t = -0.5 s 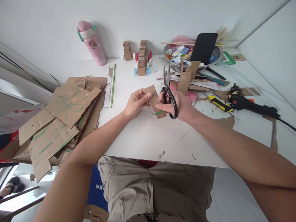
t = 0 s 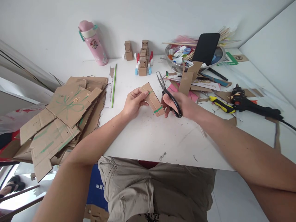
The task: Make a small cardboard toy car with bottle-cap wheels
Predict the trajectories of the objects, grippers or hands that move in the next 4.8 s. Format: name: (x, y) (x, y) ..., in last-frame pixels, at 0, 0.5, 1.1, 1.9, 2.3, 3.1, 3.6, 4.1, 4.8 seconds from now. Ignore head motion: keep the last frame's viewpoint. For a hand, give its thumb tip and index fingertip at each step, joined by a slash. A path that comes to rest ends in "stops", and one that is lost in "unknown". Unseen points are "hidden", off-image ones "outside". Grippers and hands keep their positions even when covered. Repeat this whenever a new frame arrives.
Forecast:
black-handled scissors: (168, 96) (165, 104) (172, 95) (168, 104) (167, 106) (163, 107) (163, 107) (163, 107) (171, 102)
small cardboard strip with green, red and blue print on one side: (153, 99) (156, 105) (155, 96) (149, 98) (150, 100) (148, 99) (149, 101) (151, 104) (149, 106)
left hand: (150, 91)/(143, 95) (157, 95)/(143, 99) (149, 85)/(149, 92) (150, 92)/(142, 92) (154, 94)/(143, 94) (153, 94)/(143, 93) (155, 97)/(144, 94) (158, 99)/(147, 97) (153, 102)/(148, 98)
right hand: (157, 95)/(164, 106) (155, 101)/(159, 115) (153, 104)/(160, 106) (161, 103)/(164, 115) (159, 105)/(166, 116) (150, 106)/(166, 119) (148, 106)/(168, 119) (147, 106)/(165, 117) (156, 99)/(173, 112)

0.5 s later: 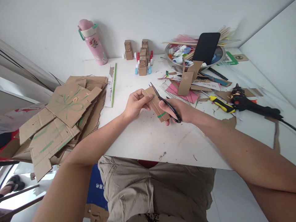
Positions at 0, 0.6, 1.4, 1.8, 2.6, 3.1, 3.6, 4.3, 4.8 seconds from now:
black-handled scissors: (166, 104) (172, 95) (168, 104) (167, 106) (163, 106) (163, 107) (163, 107) (171, 101) (168, 104)
small cardboard strip with green, red and blue print on one side: (156, 104) (156, 96) (149, 98) (150, 100) (148, 99) (149, 100) (151, 103) (149, 105) (144, 110)
left hand: (157, 94)/(143, 98) (149, 84)/(149, 92) (150, 91)/(142, 92) (154, 94)/(143, 93) (153, 93)/(143, 93) (155, 97)/(144, 94) (158, 99)/(147, 97) (153, 101)/(148, 98) (161, 100)/(153, 103)
right hand: (155, 101)/(159, 115) (153, 104)/(160, 106) (162, 102)/(164, 115) (159, 105)/(166, 115) (150, 105)/(166, 119) (148, 106)/(168, 118) (147, 105)/(165, 117) (156, 99)/(173, 112) unknown

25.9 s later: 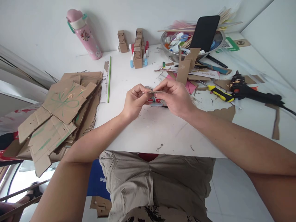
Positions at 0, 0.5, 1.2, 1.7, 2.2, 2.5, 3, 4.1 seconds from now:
small cardboard strip with green, red and blue print on one side: (155, 98) (155, 98) (152, 105) (154, 103) (151, 104) (152, 104) (153, 107) (156, 104)
left hand: (153, 93)/(142, 95) (159, 94)/(146, 96) (152, 100)/(148, 103) (161, 101)/(147, 102) (161, 99)/(146, 101) (158, 101)/(147, 103) (153, 102)/(148, 105) (159, 98)/(149, 100)
right hand: (144, 94)/(154, 93) (147, 94)/(155, 92) (146, 102)/(154, 99) (147, 100)/(154, 98) (154, 96)/(157, 98) (148, 103)/(155, 99) (145, 106)/(155, 103) (149, 100)/(154, 101)

